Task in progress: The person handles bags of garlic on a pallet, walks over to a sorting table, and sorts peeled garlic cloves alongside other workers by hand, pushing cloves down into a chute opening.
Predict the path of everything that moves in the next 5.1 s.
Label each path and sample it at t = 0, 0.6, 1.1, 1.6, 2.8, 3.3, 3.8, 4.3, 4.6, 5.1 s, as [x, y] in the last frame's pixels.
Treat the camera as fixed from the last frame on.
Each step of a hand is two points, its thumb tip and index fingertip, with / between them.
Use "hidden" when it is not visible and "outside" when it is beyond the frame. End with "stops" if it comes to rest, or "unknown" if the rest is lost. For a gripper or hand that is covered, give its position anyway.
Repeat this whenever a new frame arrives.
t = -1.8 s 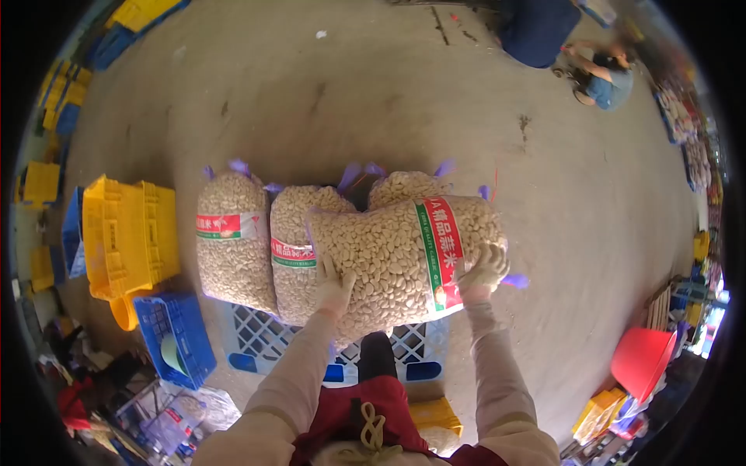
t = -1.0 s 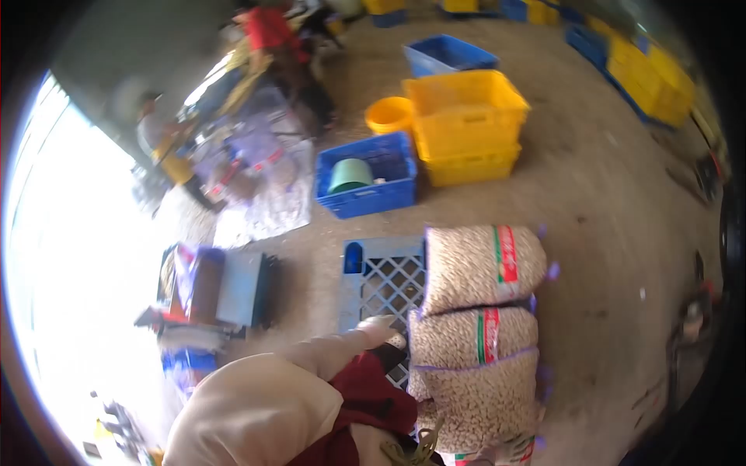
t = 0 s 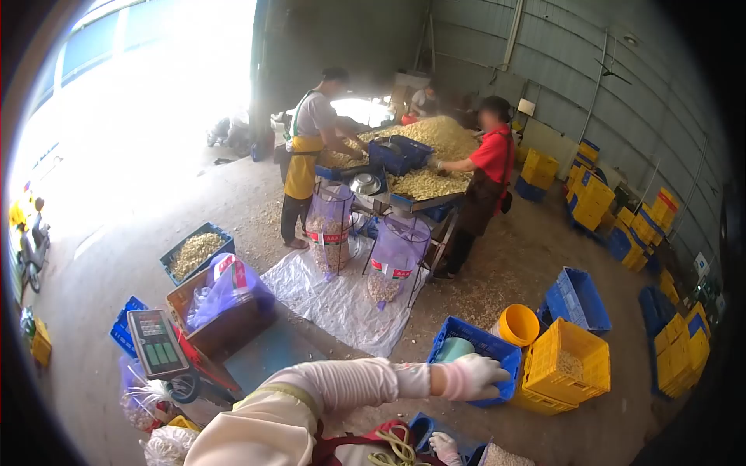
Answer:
left hand: [492, 395]/[506, 378] [469, 271]/[472, 270] [405, 176]/[409, 175] [418, 171]/[423, 170] [397, 182]/[396, 180] [402, 165]/[402, 167] [397, 180]/[395, 181] [398, 180]/[397, 180] [415, 170]/[416, 164] [428, 180]/[434, 173]
right hand: [434, 426]/[438, 419] [432, 288]/[431, 287] [403, 241]/[403, 243] [402, 236]/[401, 238] [432, 176]/[441, 172] [401, 176]/[402, 177] [412, 172]/[410, 172] [409, 175]/[407, 178] [421, 159]/[421, 161] [426, 137]/[433, 133]

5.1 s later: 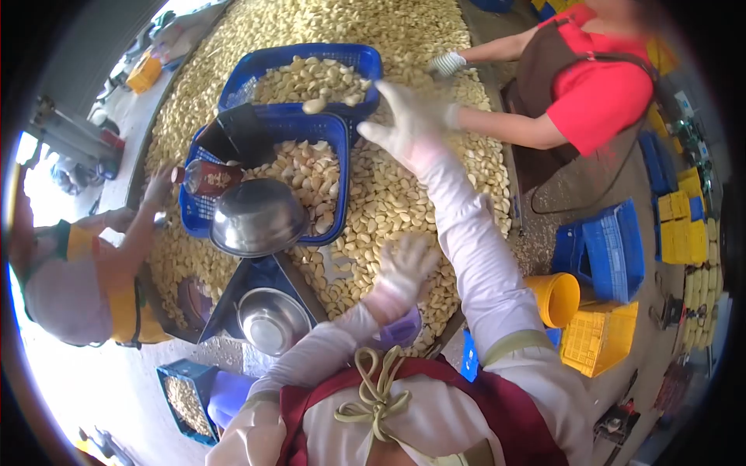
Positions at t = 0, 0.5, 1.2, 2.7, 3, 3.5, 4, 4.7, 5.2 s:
loose peeled garlic cloves: [385, 239] [391, 275] [385, 258] [406, 251] [391, 255] [375, 243] [406, 248] [416, 240] [396, 260]
left hand: [426, 292]/[436, 251] [351, 325]/[347, 311] [367, 241]/[361, 239] [369, 283]/[368, 253] [402, 311]/[414, 286] [333, 263]/[334, 253] [367, 259]/[363, 238] [406, 250]/[414, 243] [352, 289]/[354, 258]
right hand: [357, 127]/[376, 80] [402, 322]/[387, 281] [388, 223]/[393, 222] [433, 233]/[431, 238] [409, 239]/[415, 236] [390, 203]/[388, 189] [437, 255]/[438, 243] [426, 215]/[411, 225] [412, 268]/[414, 218]

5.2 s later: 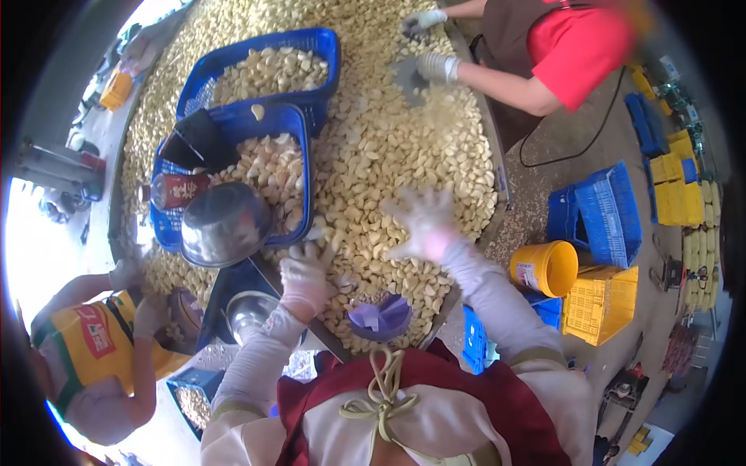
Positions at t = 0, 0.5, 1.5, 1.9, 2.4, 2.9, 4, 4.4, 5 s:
loose peeled garlic cloves: [373, 250] [379, 266] [376, 267] [391, 224] [389, 221] [388, 222] [380, 234] [378, 239] [374, 240]
left hand: [334, 283]/[332, 253] [367, 241]/[369, 214] [388, 329]/[389, 323] [365, 206]/[373, 201] [364, 199]/[365, 199] [374, 201]/[375, 201] [379, 247]/[356, 207] stops
right hand: [389, 258]/[387, 206] [393, 251]/[385, 234] [399, 286]/[393, 274] [439, 205]/[438, 207] [420, 229]/[415, 232] [410, 215]/[402, 215] [262, 153]/[260, 151] [259, 164]/[251, 156] [264, 57]/[281, 25]

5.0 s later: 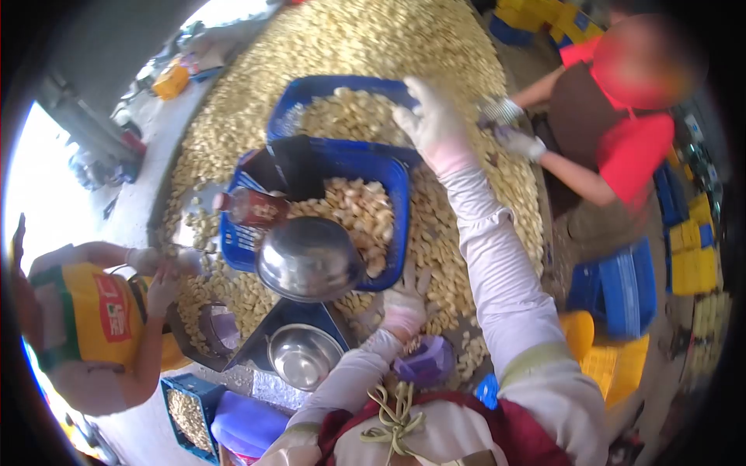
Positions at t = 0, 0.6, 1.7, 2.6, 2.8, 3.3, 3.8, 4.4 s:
loose peeled garlic cloves: [437, 297] [430, 320] [453, 315] [441, 297] [445, 301] [466, 305] [443, 318] [463, 285]
left hand: [441, 303]/[426, 266] [414, 368]/[415, 351] [409, 299]/[410, 285] [418, 328]/[416, 322] [440, 342]/[443, 342] [444, 298]/[451, 266] [431, 298]/[428, 290] [449, 329]/[456, 330]
right hand: [393, 111]/[408, 83] [448, 363]/[445, 330] [485, 316]/[486, 327] [423, 325]/[430, 329] [442, 338]/[449, 344] [478, 324]/[491, 294] [453, 309]/[453, 303] [450, 326]/[454, 332]

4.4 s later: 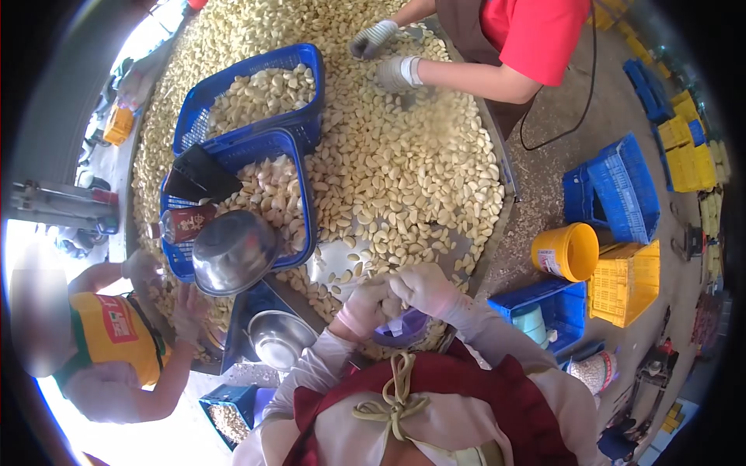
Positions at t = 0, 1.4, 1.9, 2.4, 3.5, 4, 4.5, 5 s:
loose peeled garlic cloves: [396, 233] [394, 229] [393, 230] [393, 253] [385, 258] [386, 232] [410, 221] [425, 246]
left hand: [393, 284]/[401, 283] [371, 242]/[355, 209] [374, 241]/[355, 206] [353, 212]/[331, 190] [399, 313]/[395, 303] [399, 260]/[398, 254] [424, 264]/[426, 266] [427, 245]/[431, 228]
right hand: [392, 280]/[402, 285] [408, 189]/[403, 184] [380, 179]/[384, 172] [363, 245]/[355, 202] [394, 217]/[397, 210] [396, 252]/[409, 254] [485, 213]/[477, 226] [442, 231]/[436, 232]

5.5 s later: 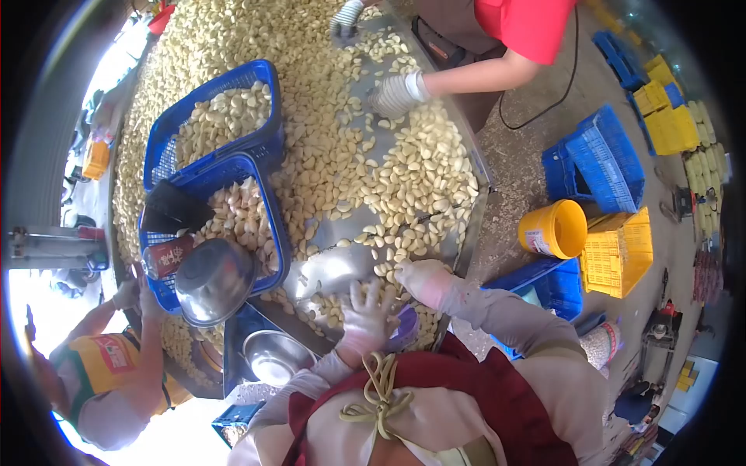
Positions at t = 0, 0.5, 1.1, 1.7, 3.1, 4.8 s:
loose peeled garlic cloves: [396, 250] [387, 276] [361, 221] [395, 278] [377, 242] [375, 274]
left hand: [388, 317]/[387, 285] [369, 291]/[364, 270] [341, 242]/[309, 223] [345, 340]/[333, 296] [346, 222]/[316, 196] [392, 312]/[395, 281]
right hand: [409, 282]/[405, 280] [306, 201]/[318, 195] [335, 180]/[331, 158] [427, 246]/[427, 206] [388, 123]/[401, 94] [361, 246]/[369, 242]

